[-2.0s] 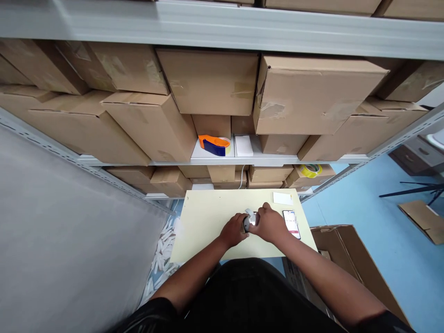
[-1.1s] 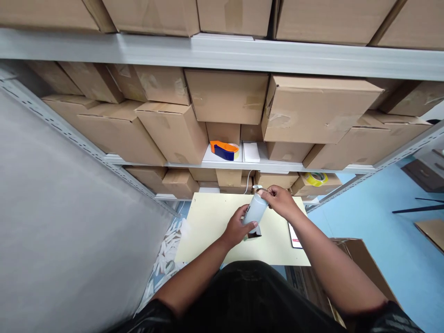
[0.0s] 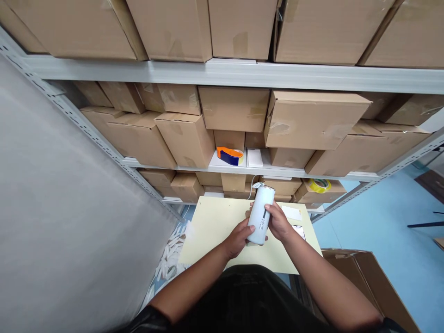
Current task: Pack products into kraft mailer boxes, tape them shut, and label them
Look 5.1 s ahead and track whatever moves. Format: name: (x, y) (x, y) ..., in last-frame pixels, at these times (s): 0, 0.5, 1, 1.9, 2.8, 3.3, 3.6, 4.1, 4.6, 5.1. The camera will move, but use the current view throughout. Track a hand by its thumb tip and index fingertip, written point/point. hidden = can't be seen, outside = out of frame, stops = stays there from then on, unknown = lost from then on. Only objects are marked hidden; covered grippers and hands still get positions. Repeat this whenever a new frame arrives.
light blue bottle: (261, 215) (260, 211) (257, 212) (262, 222) (266, 214) (258, 222) (257, 229) (257, 231) (257, 231) hidden
green and white product box: (254, 237) (254, 237) (254, 237) (254, 237) (253, 226) (253, 232) (256, 230) stops
left hand: (256, 226)/(263, 221) (254, 219)/(261, 216) (256, 221)/(256, 213) (253, 224)/(258, 220) (252, 240)/(252, 217) (254, 242)/(252, 220) (254, 242)/(254, 222) (253, 243)/(250, 220) (251, 230)/(251, 221) (253, 240)/(254, 230)
right hand: (263, 203)/(259, 202) (266, 201)/(263, 199) (260, 204)/(261, 202) (266, 198)/(267, 195) (272, 194)/(275, 194) (257, 222)/(262, 207) (254, 236)/(257, 221) (256, 244)/(258, 221) (260, 237)/(262, 231) (258, 240)/(261, 231)

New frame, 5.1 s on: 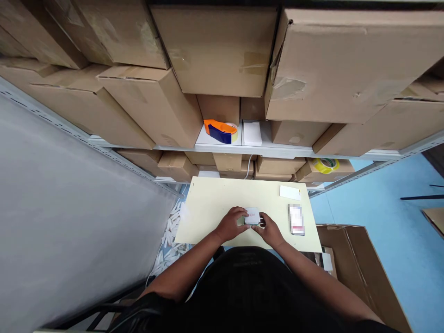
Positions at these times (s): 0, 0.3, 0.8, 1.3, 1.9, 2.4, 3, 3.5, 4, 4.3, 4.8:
green and white product box: (253, 216) (252, 217) (252, 217) (245, 214) (207, 184) stops
orange and blue tape dispenser: (221, 131) (221, 131) (221, 131) (221, 131) (221, 131) (219, 133) (240, 175) (263, 216) (268, 215) stops
left hand: (248, 227)/(249, 217) (248, 228)/(250, 219) (247, 228)/(251, 222) (240, 229)/(237, 210) (201, 194)/(202, 182) (188, 206)/(189, 203) (185, 221)/(188, 220) (208, 234)/(210, 232) (230, 242)/(231, 239) (219, 263)/(220, 259) outside
right hand: (253, 226)/(256, 216) (253, 226)/(256, 217) (256, 221)/(257, 218) (249, 226)/(245, 213) (208, 196)/(206, 185) (217, 150)/(220, 144) (237, 187)/(242, 184) (266, 225)/(263, 224) unknown

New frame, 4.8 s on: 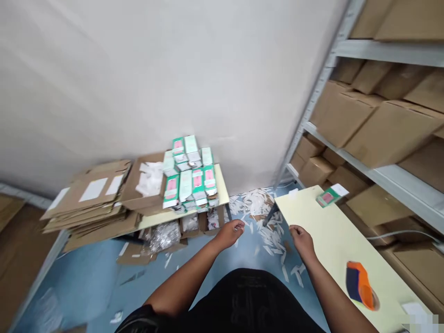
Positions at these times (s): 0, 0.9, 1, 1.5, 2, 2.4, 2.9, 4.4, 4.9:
kraft mailer box with white labels: (97, 187) (97, 187) (97, 187) (97, 187) (90, 189) (65, 174) (120, 172) (335, 217) (345, 229)
left hand: (244, 229)/(245, 227) (132, 230)/(136, 226) (121, 229)/(124, 224) (55, 217)/(55, 213) (58, 210)/(53, 208) (45, 208)/(51, 207) (69, 193)/(88, 186) (310, 184)/(318, 194) (335, 211)/(331, 207)
right hand: (290, 227)/(288, 228) (169, 198)/(173, 199) (159, 196)/(163, 197) (107, 192)/(111, 192) (100, 190)/(107, 190) (62, 185)/(80, 178) (147, 195)/(156, 196) unknown

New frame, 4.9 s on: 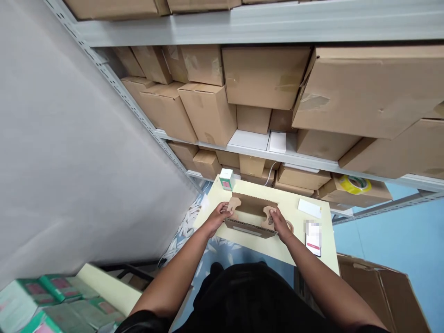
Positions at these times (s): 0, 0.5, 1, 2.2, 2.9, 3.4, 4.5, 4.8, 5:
orange and blue tape dispenser: (287, 225) (287, 225) (287, 225) (283, 220) (253, 211) stops
kraft mailer box with white labels: (250, 215) (249, 214) (247, 213) (252, 215) (238, 219) stops
left hand: (233, 212)/(231, 206) (234, 216)/(232, 194) (229, 209)/(236, 205) (239, 214)/(243, 210) (230, 204)/(235, 205) (234, 200)/(236, 207) (231, 199)/(235, 206) (236, 205)/(235, 209) (227, 205)/(225, 209)
right hand: (271, 209)/(267, 208) (281, 218)/(277, 212) (270, 220)/(277, 213) (281, 229)/(283, 231) (253, 211)/(262, 218) stops

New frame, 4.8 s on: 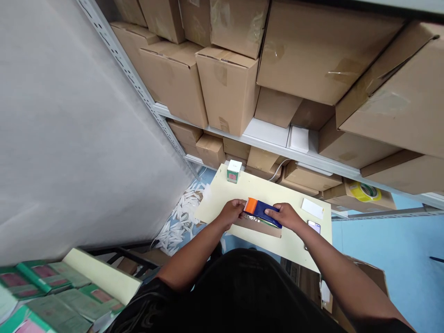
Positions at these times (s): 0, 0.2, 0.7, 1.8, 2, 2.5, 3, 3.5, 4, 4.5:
orange and blue tape dispenser: (262, 211) (264, 213) (265, 218) (264, 221) (264, 221) (263, 221) (260, 218) (269, 221) (313, 232) (306, 233)
kraft mailer box with white labels: (258, 225) (258, 225) (258, 225) (258, 225) (258, 225) (260, 227) (263, 228) (270, 228) (278, 224) (280, 221)
left hand: (248, 204)/(246, 208) (238, 203)/(236, 206) (232, 213)/(231, 214) (236, 213)/(234, 215) (239, 214)/(238, 217) (242, 219)/(240, 205) (257, 238)/(252, 203) (255, 237)/(255, 204) (252, 233)/(253, 202) (252, 232)/(254, 201)
right hand: (264, 212)/(274, 218) (266, 214)/(277, 220) (267, 218)/(277, 223) (280, 230)/(271, 213) (274, 237)/(271, 216) (271, 232)/(270, 216) (269, 224)/(266, 210) (275, 229)/(276, 212) (319, 240)/(317, 222) (312, 240)/(310, 224)

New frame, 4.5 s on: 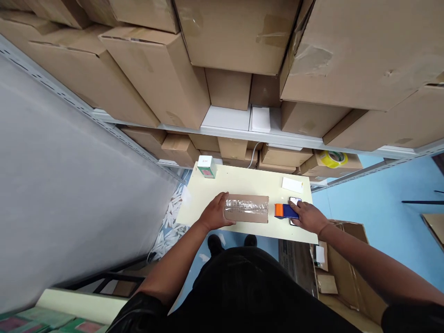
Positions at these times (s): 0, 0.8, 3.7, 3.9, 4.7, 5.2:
orange and blue tape dispenser: (287, 211) (278, 220) (268, 215) stops
kraft mailer box with white labels: (246, 209) (246, 208) (238, 207) (238, 209) (217, 218) (178, 296)
left hand: (233, 224)/(229, 193) (233, 225)/(228, 193) (213, 202)/(219, 205) (214, 208)/(219, 206) (185, 223)/(195, 222) (157, 325)/(166, 310)
right hand: (292, 217)/(288, 202) (285, 225)/(281, 214) unknown

